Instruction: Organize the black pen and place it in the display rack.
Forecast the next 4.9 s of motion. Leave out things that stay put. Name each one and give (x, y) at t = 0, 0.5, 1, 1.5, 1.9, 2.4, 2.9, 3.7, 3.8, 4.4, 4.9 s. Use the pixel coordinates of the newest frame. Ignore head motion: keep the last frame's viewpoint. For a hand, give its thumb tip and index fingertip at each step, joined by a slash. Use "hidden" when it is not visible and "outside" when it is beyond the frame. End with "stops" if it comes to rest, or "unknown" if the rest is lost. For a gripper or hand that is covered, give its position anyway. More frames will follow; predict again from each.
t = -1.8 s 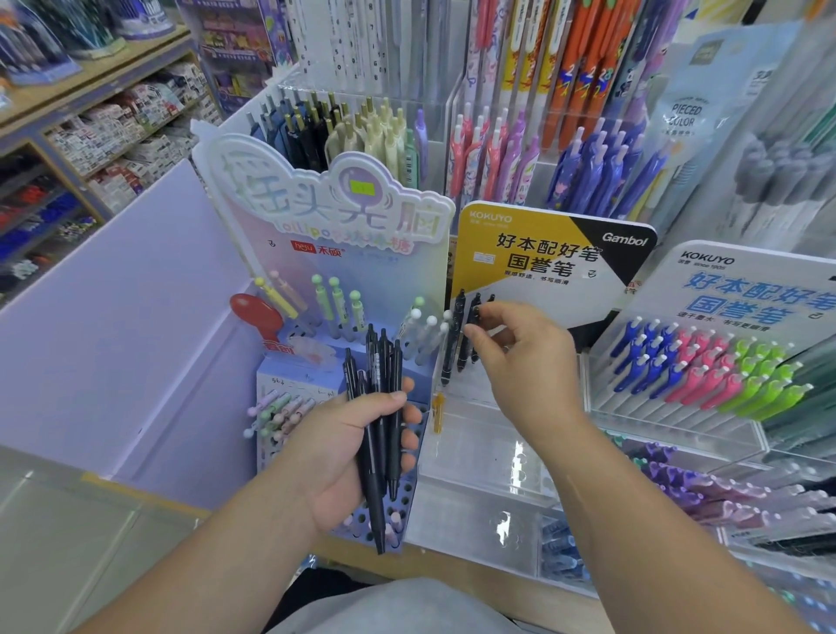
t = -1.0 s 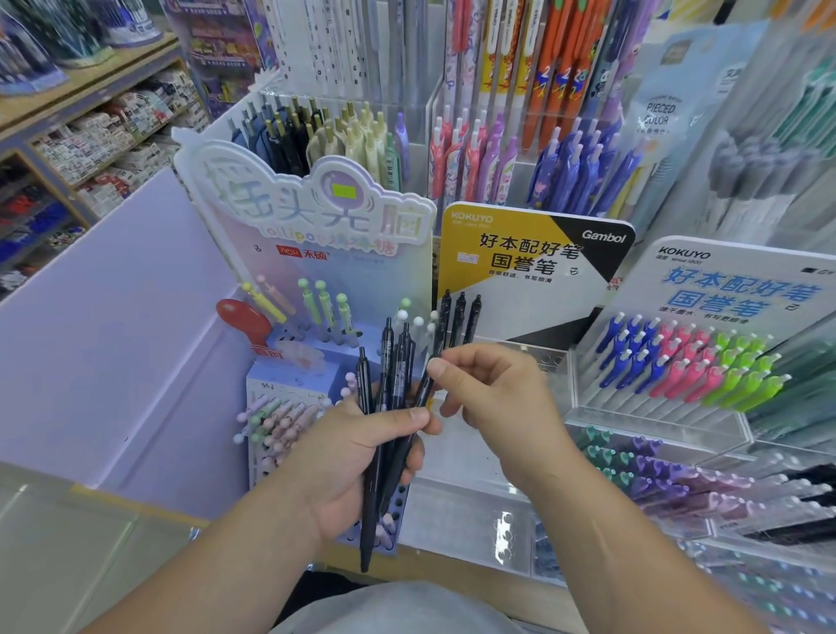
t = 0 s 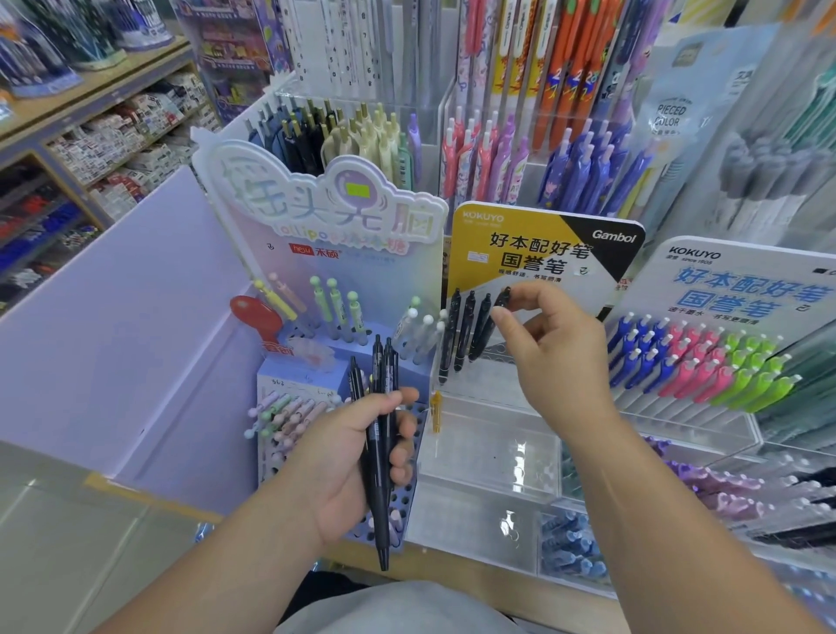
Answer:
bunch of black pens: (378, 442) (379, 440) (392, 437) (403, 443) (372, 452) (364, 446) (378, 431) (389, 430) (386, 431) (381, 424) (408, 425)
black click pen: hidden hidden (419, 407) (442, 410) (486, 332) (475, 333) (480, 332) (480, 332) (480, 332) hidden hidden
black click pen: hidden hidden hidden hidden hidden hidden hidden (519, 342) (511, 344) (478, 346) (483, 336)
left hand: (409, 399)/(425, 394) (406, 396)/(426, 394) (449, 415)/(437, 426) (452, 407)/(442, 424) (414, 393)/(413, 412) (380, 417)/(393, 399) (406, 397)/(416, 392) (403, 405)/(427, 410) (401, 404)/(424, 404) (404, 400)/(409, 401) (435, 404)/(449, 411)
right hand: (498, 308)/(504, 293) (478, 327)/(485, 315) (430, 374)/(435, 389) (458, 362)/(464, 379) (500, 311)/(502, 308) (469, 338)/(473, 330) (463, 344)/(468, 345) (537, 311)/(540, 296) (520, 317)/(527, 299) (473, 342)/(486, 322) (471, 351)/(468, 349)

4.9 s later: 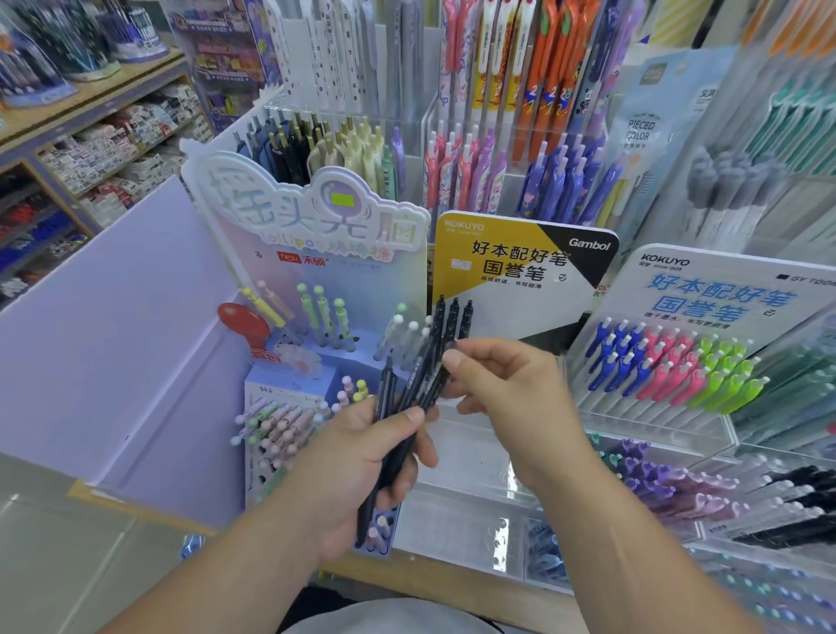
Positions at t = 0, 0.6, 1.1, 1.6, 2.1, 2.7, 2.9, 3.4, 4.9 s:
bunch of black pens: (392, 429) (385, 412) (375, 411) (390, 411) (397, 443) hidden hidden hidden hidden
black click pen: (422, 410) (520, 315) (485, 324) (478, 327) (478, 327) (478, 327) hidden hidden hidden
black click pen: hidden hidden hidden hidden (443, 394) (490, 331) (482, 334) (474, 343) (474, 343)
black click pen: hidden hidden hidden hidden hidden (381, 424) (376, 425) (387, 419) (478, 337)
left hand: (418, 407)/(432, 414) (403, 382)/(429, 385) (396, 381)/(397, 404) (406, 383)/(424, 391) (431, 390)/(459, 405) (388, 380)/(419, 378) (381, 378)/(412, 365) (393, 383)/(396, 400) (423, 332)/(429, 300)
right hand: (452, 355)/(450, 353) (542, 284)/(545, 275) (496, 311)/(499, 294) (486, 323)/(491, 303) (474, 348)/(471, 332) (499, 315)/(503, 298) (489, 317)/(494, 299) (479, 336)/(488, 311) (496, 327)/(501, 312)

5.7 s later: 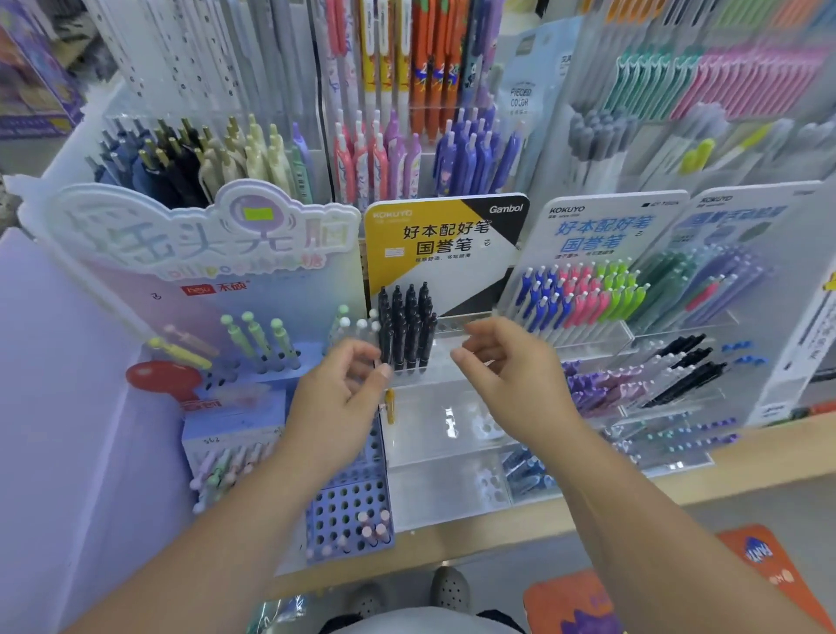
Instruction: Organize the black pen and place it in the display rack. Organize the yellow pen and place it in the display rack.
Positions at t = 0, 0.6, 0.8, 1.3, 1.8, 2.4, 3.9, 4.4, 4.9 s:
left hand: (384, 363)/(383, 358) (689, 539)/(685, 517) outside outside outside outside outside outside outside
right hand: (455, 351)/(464, 328) outside outside outside outside outside outside outside outside

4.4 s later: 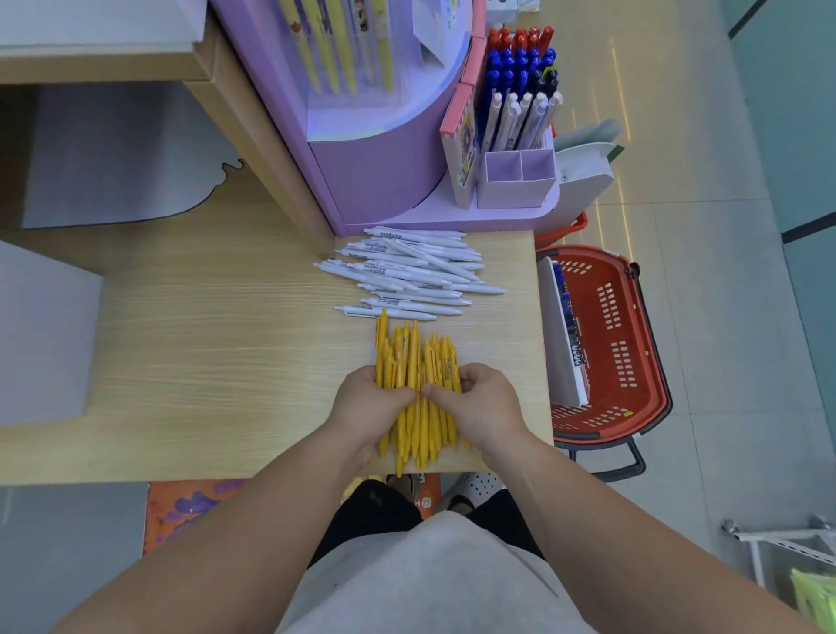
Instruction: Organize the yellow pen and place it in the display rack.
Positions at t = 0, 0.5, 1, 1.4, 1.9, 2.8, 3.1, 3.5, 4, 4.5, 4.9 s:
bunch of yellow pens: (415, 392) (421, 386) (412, 373) (396, 370) (381, 372) (392, 403) (324, 489) outside outside outside outside
small bunch of yellow pens: hidden hidden hidden hidden hidden (473, 370) (395, 427) (72, 597) outside outside outside
left hand: (417, 389)/(411, 376) (427, 378)/(421, 369) (415, 368)/(416, 353) (405, 358)/(411, 338) (392, 368)/(399, 345) (421, 383)/(434, 352) (338, 462)/(357, 411) outside outside outside outside
right hand: (425, 381)/(437, 382) (432, 371)/(431, 368) (420, 352)/(413, 354) (406, 344)/(395, 345) (391, 351)/(380, 346) (414, 370)/(419, 370) (327, 456)/(332, 449) outside/(19, 604) outside outside outside

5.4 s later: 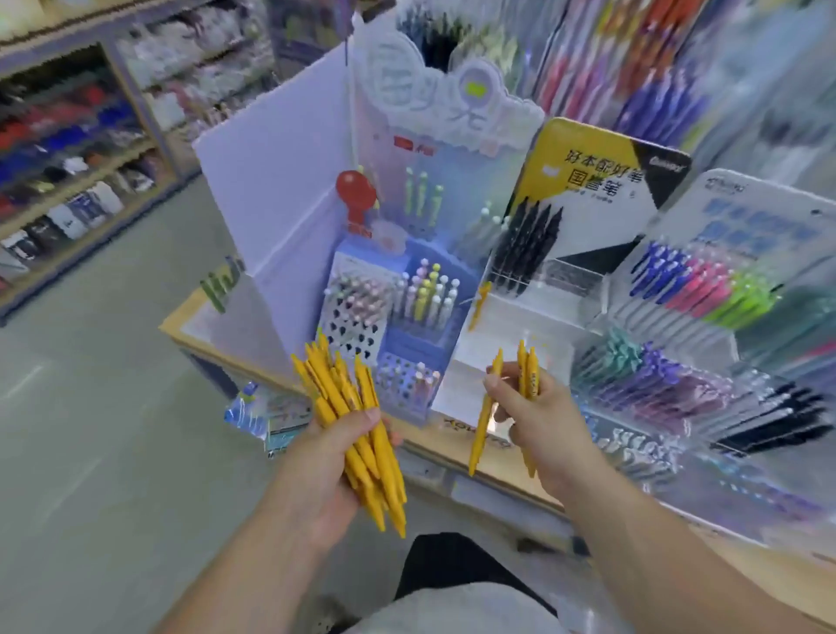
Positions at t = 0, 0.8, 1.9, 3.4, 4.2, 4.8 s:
bunch of yellow pens: (355, 431) (397, 293) (409, 291) (415, 295) (425, 296) (419, 302)
small bunch of yellow pens: (520, 403) (526, 296) (504, 295) (503, 305) (525, 333) hidden
yellow click pen: (486, 412) (493, 291) (480, 289) (484, 297) stops
left hand: (381, 415)/(383, 406) (421, 291)/(425, 293) (435, 286)/(439, 287) (441, 290)/(446, 290) (451, 292)/(454, 295) (444, 300)/(450, 300)
right hand: (488, 376)/(490, 376) (498, 292)/(498, 297) (472, 292)/(482, 292) (481, 304)/(486, 319) (522, 301)/(525, 325) (516, 300)/(517, 306)

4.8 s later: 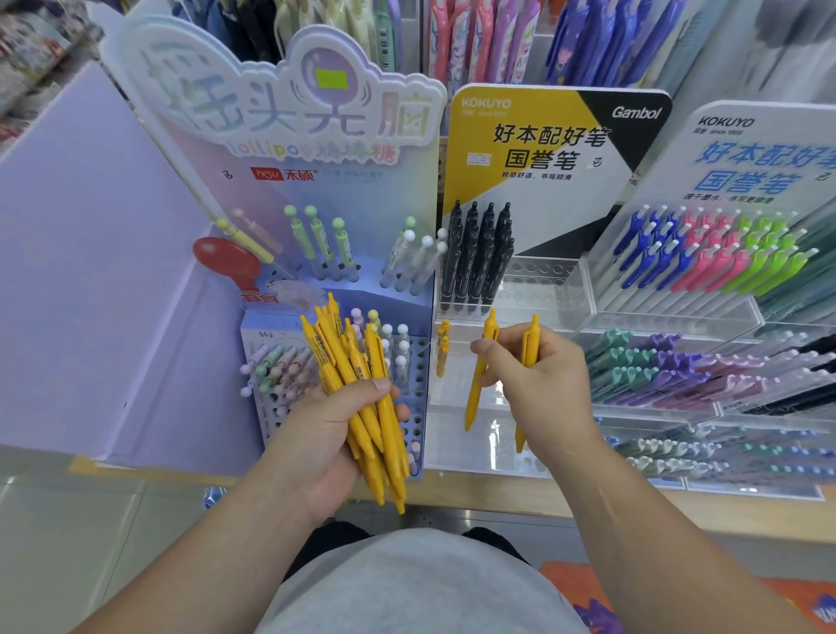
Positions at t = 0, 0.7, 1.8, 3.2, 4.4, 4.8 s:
bunch of yellow pens: (358, 399) (345, 410) (349, 404) (350, 384) (385, 393) (362, 397)
yellow click pen: (479, 369) (457, 351) (441, 363) stops
yellow click pen: (526, 379) (495, 384) (513, 390) (456, 338) stops
yellow click pen: hidden hidden hidden hidden (473, 368) (488, 337)
left hand: (391, 383)/(399, 377) (382, 397)/(387, 381) (383, 392)/(387, 376) (383, 369)/(389, 354) (436, 398)/(425, 379) (403, 393)/(403, 374)
right hand: (483, 341)/(487, 348) (455, 348)/(465, 349) (508, 337)/(487, 358) (461, 336)/(450, 324) (489, 321)/(492, 315) (495, 319)/(512, 317)

